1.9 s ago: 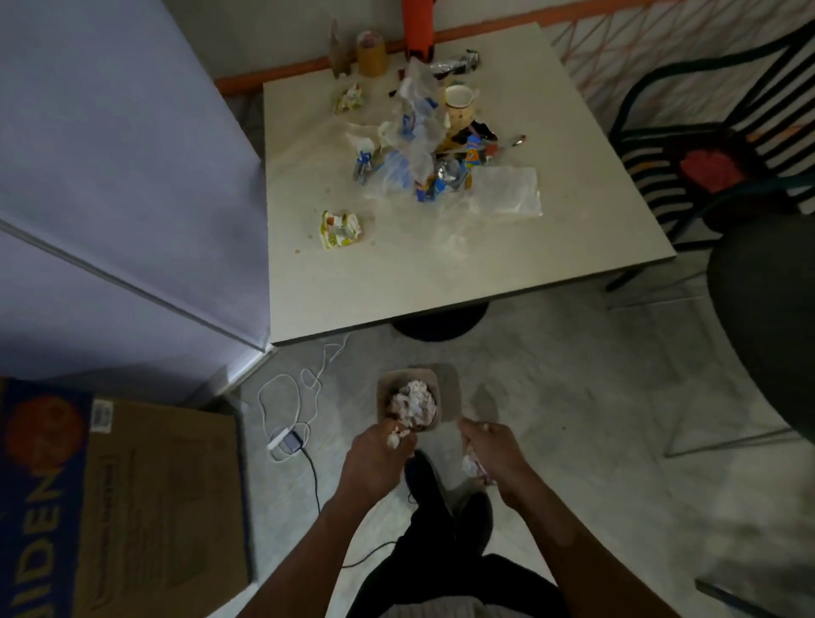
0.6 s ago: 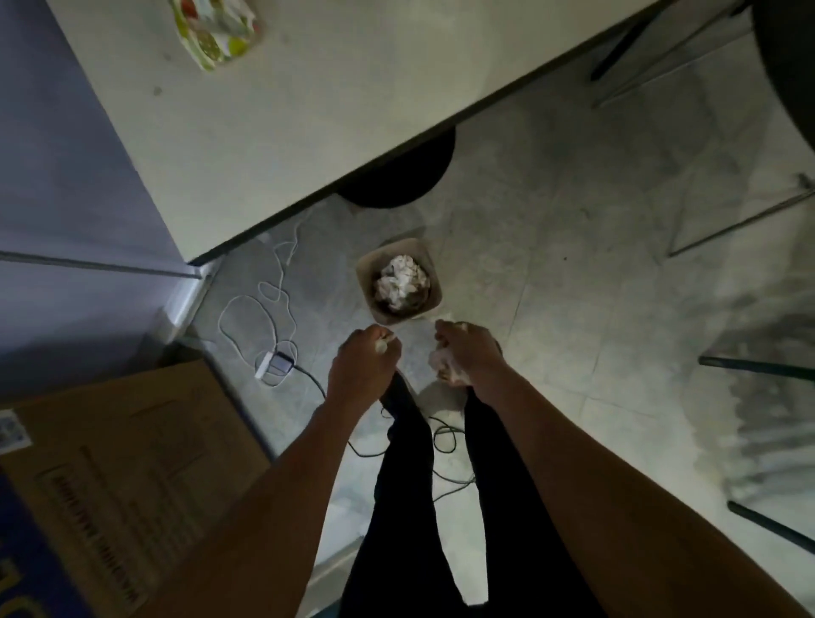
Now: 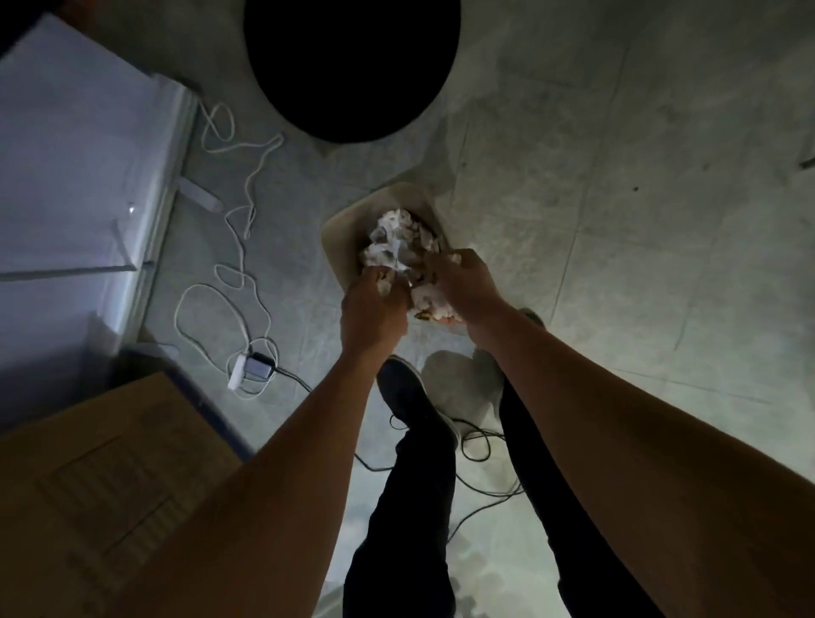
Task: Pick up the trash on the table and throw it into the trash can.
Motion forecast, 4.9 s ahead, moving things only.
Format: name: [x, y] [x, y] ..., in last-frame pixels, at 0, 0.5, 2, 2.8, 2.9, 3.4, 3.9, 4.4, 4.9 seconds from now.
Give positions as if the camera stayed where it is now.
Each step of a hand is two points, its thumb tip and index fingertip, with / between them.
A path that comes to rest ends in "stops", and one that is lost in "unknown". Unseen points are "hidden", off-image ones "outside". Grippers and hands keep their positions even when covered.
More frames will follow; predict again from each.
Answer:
small crumpled white tissue: [385, 283] [375, 238] hidden hidden hidden hidden hidden hidden hidden
stained crumpled tissue wad: [433, 302] [397, 258] hidden hidden hidden hidden hidden hidden hidden
left hand: [402, 284]/[398, 280] [397, 232]/[383, 237] [365, 585]/[221, 370] unknown
right hand: [417, 248]/[432, 261] [398, 219]/[400, 212] outside/[494, 315] unknown

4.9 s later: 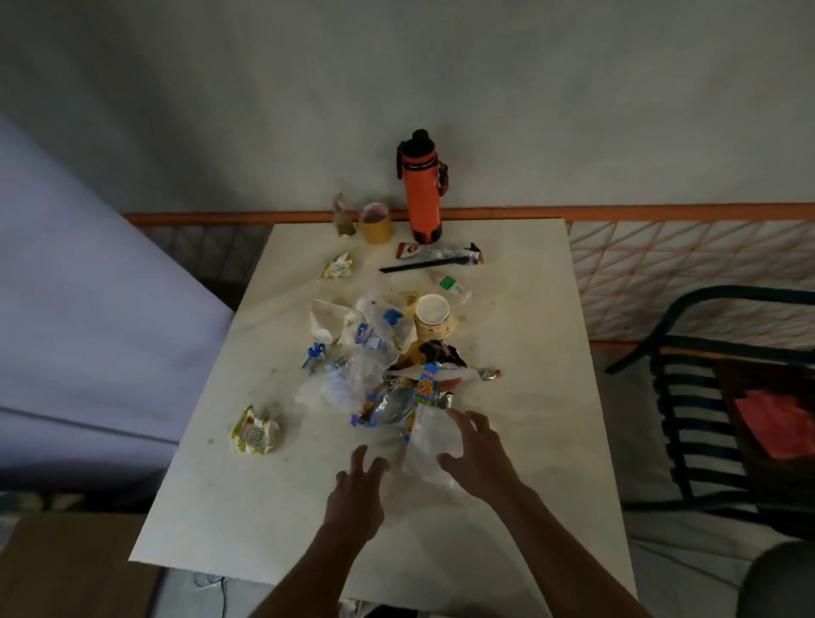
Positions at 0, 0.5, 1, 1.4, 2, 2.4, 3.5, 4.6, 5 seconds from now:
thin clear plastic film: [382, 469] [338, 479] [249, 430] [257, 422] [280, 436] [282, 426] [318, 462] [319, 475] [322, 481]
yellow-green and white snack packet: [256, 432] [256, 432] [259, 423] [262, 424] [268, 427] [270, 426] [308, 424] [315, 436] [321, 440]
flat translucent white plastic bag: [433, 443] [432, 451] [450, 471] [397, 423] [378, 420] [361, 403] [438, 441] [440, 469] [457, 480]
narrow blue and orange wrapper: [424, 389] [424, 389] [424, 389] [424, 389] [424, 389] [424, 389] [424, 389] [449, 401] [474, 407]
left hand: [370, 502]/[387, 465] [345, 483]/[341, 475] [263, 437]/[250, 423] [273, 432]/[237, 414] [278, 428]/[248, 423] [280, 430]/[251, 423] [309, 430]/[307, 427] [324, 444]/[317, 438] [324, 452]/[320, 445]
right hand: [438, 456]/[450, 407] [422, 470]/[435, 407] [432, 462]/[443, 426] [377, 397]/[394, 381] [342, 401]/[350, 381] [336, 381]/[355, 356] [412, 391]/[425, 404] [435, 413]/[444, 417] [459, 421]/[454, 423]

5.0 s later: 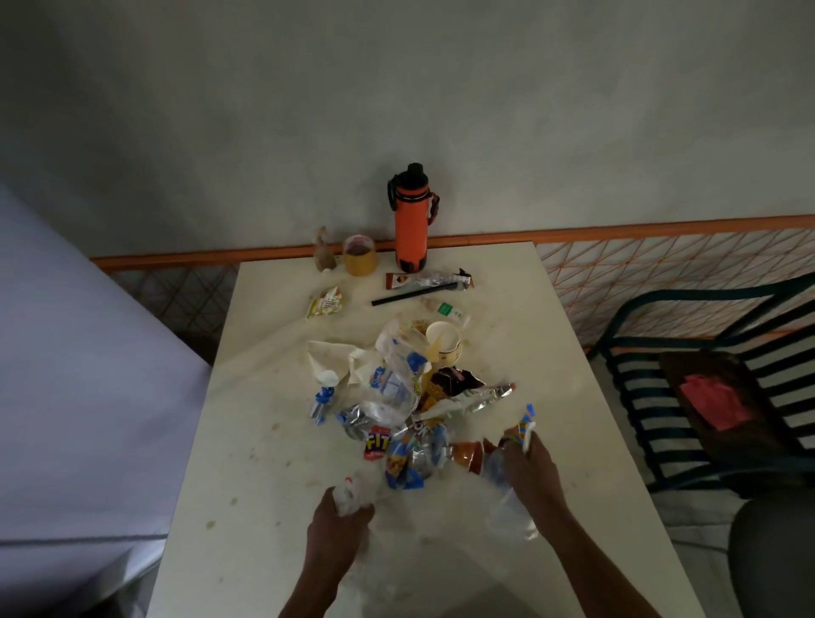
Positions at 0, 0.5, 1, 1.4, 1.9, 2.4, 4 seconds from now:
thin clear plastic film: [374, 542] [383, 616] outside outside outside outside outside
yellow-green and white snack packet: [349, 494] [347, 559] outside outside outside outside outside
flat translucent white plastic bag: [509, 507] [513, 543] outside outside outside outside outside
narrow blue and orange wrapper: [522, 429] [516, 470] outside outside hidden hidden hidden
left hand: [373, 508]/[357, 500] [378, 574]/[357, 561] outside outside outside outside outside
right hand: [509, 445]/[503, 449] [518, 496]/[526, 512] outside outside outside outside outside

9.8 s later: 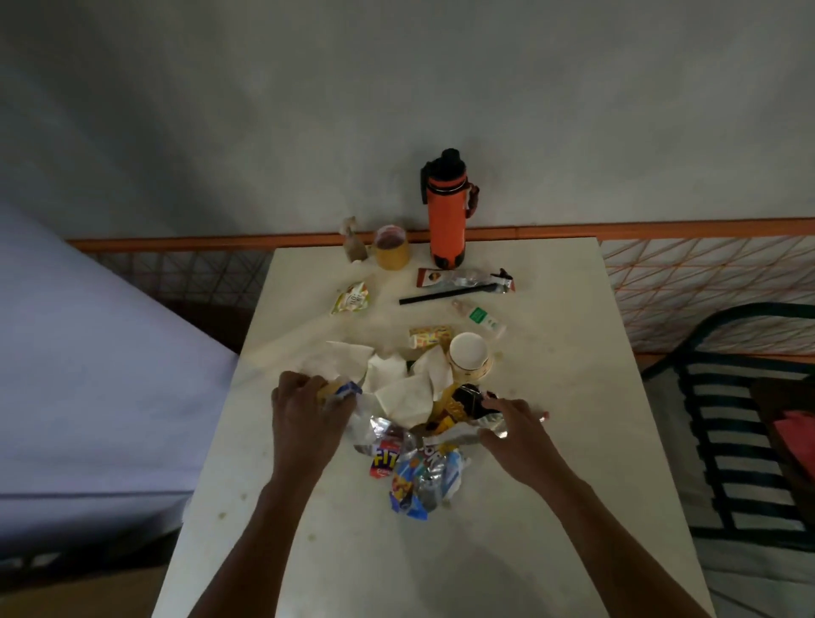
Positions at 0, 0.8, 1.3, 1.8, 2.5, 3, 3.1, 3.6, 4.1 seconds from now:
clear plastic bag with blue print: [332, 389] [330, 425] [333, 418] [333, 425] [354, 435] [368, 443] [352, 434] [347, 547] [370, 614]
long silver foil wrapper: [478, 431] [513, 423] [503, 408] [452, 415] [451, 390] [463, 397] [467, 388] [481, 430] [467, 464]
black and yellow foil snack bag: [463, 403] [463, 403] [463, 409] [463, 407] [449, 409] [446, 425] [446, 428] [498, 517] [505, 557]
silver and red FIT wrapper: [385, 447] [385, 447] [385, 447] [385, 447] [410, 448] [383, 430] [367, 421] [373, 478] hidden
blue and silver snack wrapper: [425, 480] [425, 480] [425, 480] [425, 480] [425, 480] [425, 480] [425, 480] [396, 505] [409, 508]
small blue and white wrapper: hidden hidden hidden [458, 488] [458, 488] [458, 488] [458, 488] [451, 511] [470, 615]
left hand: [347, 400]/[332, 394] [343, 404]/[319, 392] [332, 413]/[322, 411] [334, 435]/[334, 408] [418, 457]/[388, 439] [373, 442]/[371, 435] [360, 432]/[354, 434] [371, 467]/[359, 478] [390, 507]/[379, 513]
right hand: [480, 434]/[484, 402] [410, 462]/[439, 410] [427, 453]/[443, 445] [458, 438]/[450, 414] [447, 414]/[464, 379] [454, 402]/[463, 402] [458, 403]/[466, 408] [464, 423]/[484, 429] [446, 461]/[467, 489]

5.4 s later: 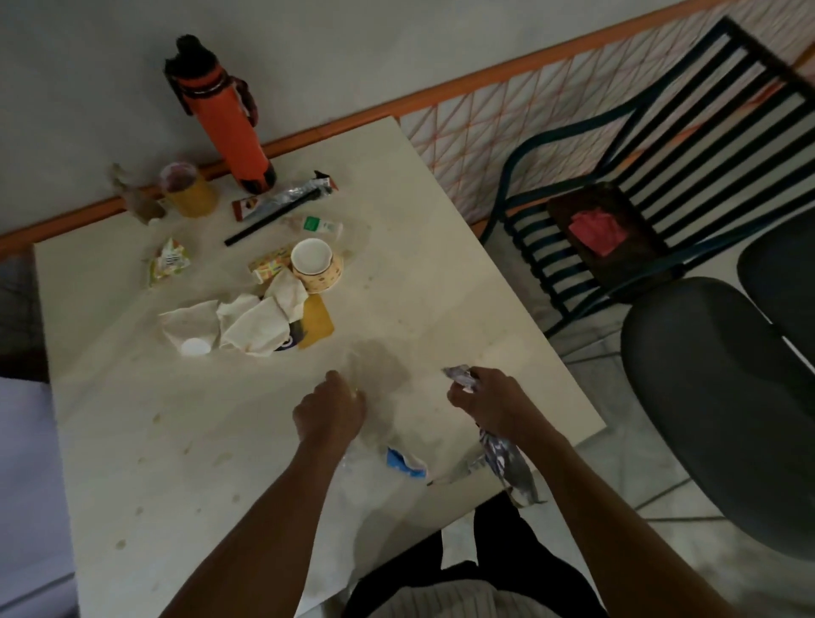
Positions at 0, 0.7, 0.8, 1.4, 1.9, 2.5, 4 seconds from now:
clear plastic bag with blue print: hidden [333, 498] [332, 509] [339, 544] outside outside hidden
long silver foil wrapper: [461, 376] [426, 393] [421, 395] [391, 410] [430, 448] outside outside
black and yellow foil snack bag: [507, 465] [463, 495] [457, 496] [449, 492] [455, 547] outside outside
blue and silver snack wrapper: hidden hidden hidden [344, 508] [352, 617] hidden hidden
small blue and white wrapper: [406, 464] [400, 454] [397, 458] hidden hidden outside hidden
left hand: [361, 387]/[337, 384] [325, 430]/[318, 437] [322, 437]/[316, 444] [322, 465]/[331, 469] [331, 605]/[343, 595] outside outside
right hand: [450, 390]/[451, 379] [389, 474]/[408, 435] [386, 482]/[405, 442] [393, 423]/[403, 421] [428, 455]/[457, 487] outside outside

